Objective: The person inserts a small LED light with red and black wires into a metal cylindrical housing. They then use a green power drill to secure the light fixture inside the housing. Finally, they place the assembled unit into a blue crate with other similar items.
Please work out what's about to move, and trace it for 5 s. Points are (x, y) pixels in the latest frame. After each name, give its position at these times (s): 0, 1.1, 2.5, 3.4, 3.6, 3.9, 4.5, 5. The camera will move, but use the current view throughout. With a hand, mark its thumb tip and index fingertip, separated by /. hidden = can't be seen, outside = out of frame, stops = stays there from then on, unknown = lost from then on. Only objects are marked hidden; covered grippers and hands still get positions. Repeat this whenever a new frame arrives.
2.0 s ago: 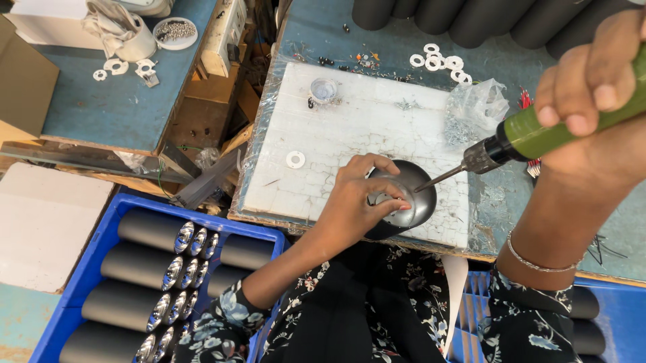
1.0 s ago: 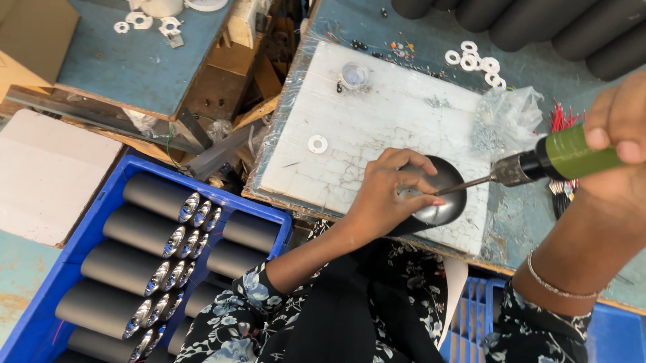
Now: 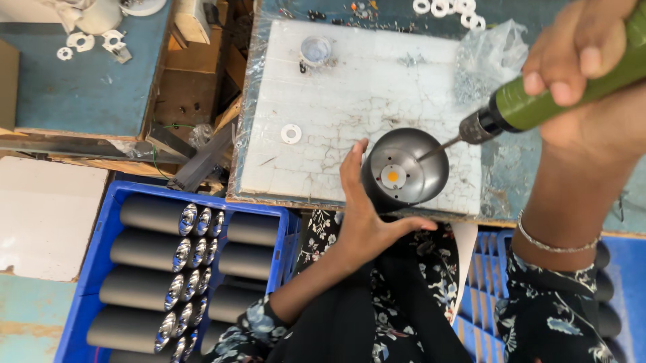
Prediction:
green power drill: (565, 86) (579, 62) (552, 69) (555, 39) (557, 46) (567, 47) (530, 78) (503, 69)
black cylindrical metal housing: (404, 171) (405, 170) (408, 177) (408, 180) (406, 181) (403, 186) (396, 186) (399, 167)
left hand: (428, 222)/(359, 145) (398, 217)/(390, 129) (408, 188)/(396, 171) (405, 180)/(412, 163) (401, 177)/(415, 163) (397, 180)/(414, 172) (399, 162)/(416, 157) (384, 150)/(410, 133)
right hand: outside/(584, 86) outside/(553, 59) (645, 75)/(528, 67) (611, 70)/(495, 75) (610, 85)/(494, 82) (611, 90)/(496, 85) (616, 90)/(508, 87) (576, 71)/(489, 69)

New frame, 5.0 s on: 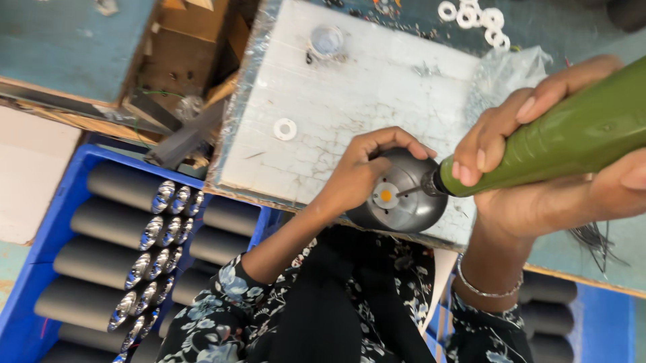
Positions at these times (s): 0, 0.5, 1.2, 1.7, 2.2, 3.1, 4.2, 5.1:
green power drill: (555, 136) (586, 136) (570, 131) (570, 135) (471, 175) (577, 154) hidden outside
black cylindrical metal housing: (400, 194) (402, 199) (406, 206) (405, 206) (380, 219) (412, 210) (530, 311) (503, 337)
left hand: (387, 172)/(420, 160) (385, 175)/(414, 161) (395, 171)/(418, 162) (393, 172)/(417, 163) (397, 174)/(416, 167) (412, 188)/(442, 162) (432, 157)/(430, 154) (377, 149)/(368, 159)
right hand: outside/(533, 123) outside/(532, 136) outside/(511, 141) outside/(519, 142) (459, 158)/(468, 150) outside/(605, 52) (508, 333)/(508, 314) (513, 316)/(534, 338)

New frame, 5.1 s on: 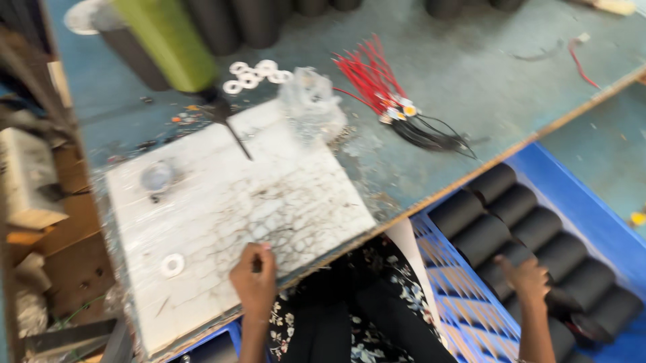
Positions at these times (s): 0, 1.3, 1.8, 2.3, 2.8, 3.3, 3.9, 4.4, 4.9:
black cylindrical metal housing: hidden (290, 127) (300, 233) (279, 216) (290, 215) (290, 215) (289, 214) (283, 219) (328, 60)
left hand: (265, 246)/(267, 259) (284, 245)/(271, 242) (308, 265)/(241, 233) (306, 249)/(246, 208) (308, 256)/(250, 205) (309, 256)/(251, 207) (308, 254)/(251, 205) (294, 262)/(249, 208) (209, 236)/(235, 207)
right hand: (498, 247)/(527, 249) (332, 118)/(317, 126) (305, 206)/(288, 211) (312, 220)/(301, 199) (327, 200)/(302, 204) (319, 203)/(302, 196) (317, 204)/(302, 201) (302, 247)/(296, 198) (325, 92)/(331, 59)

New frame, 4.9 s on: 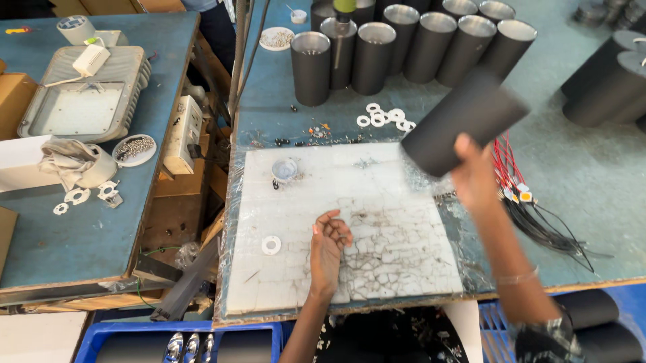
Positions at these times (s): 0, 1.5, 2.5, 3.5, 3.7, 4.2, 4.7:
black cylindrical metal housing: (464, 123) (434, 69) stops
bunch of white plastic rings: (385, 118) (370, 109) (363, 118) (356, 110) (361, 110) (379, 95) (389, 108)
left hand: (314, 226)/(338, 212) (408, 174)/(410, 184) (397, 170)/(399, 176) (401, 188)/(398, 190) (399, 189)/(396, 188) (398, 191)/(401, 188) (397, 190)/(402, 186)
right hand: (455, 148)/(466, 124) (357, 111)/(382, 97) (367, 98)/(368, 98) (348, 105)/(361, 100) (351, 106)/(362, 100) (380, 88)/(376, 91) (385, 91)/(383, 95)

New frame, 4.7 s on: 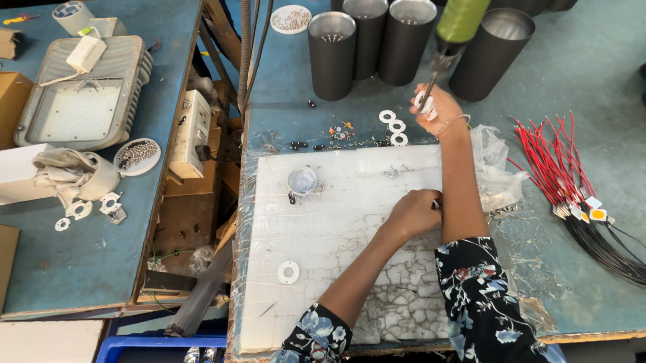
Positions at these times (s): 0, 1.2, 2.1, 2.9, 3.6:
bunch of white plastic rings: (425, 104) (416, 103) (428, 109) (408, 113) (404, 125)
right hand: (421, 85)/(418, 90) (405, 109)/(406, 108) (428, 94)/(420, 90) (392, 121)/(405, 118) (391, 143)/(407, 139)

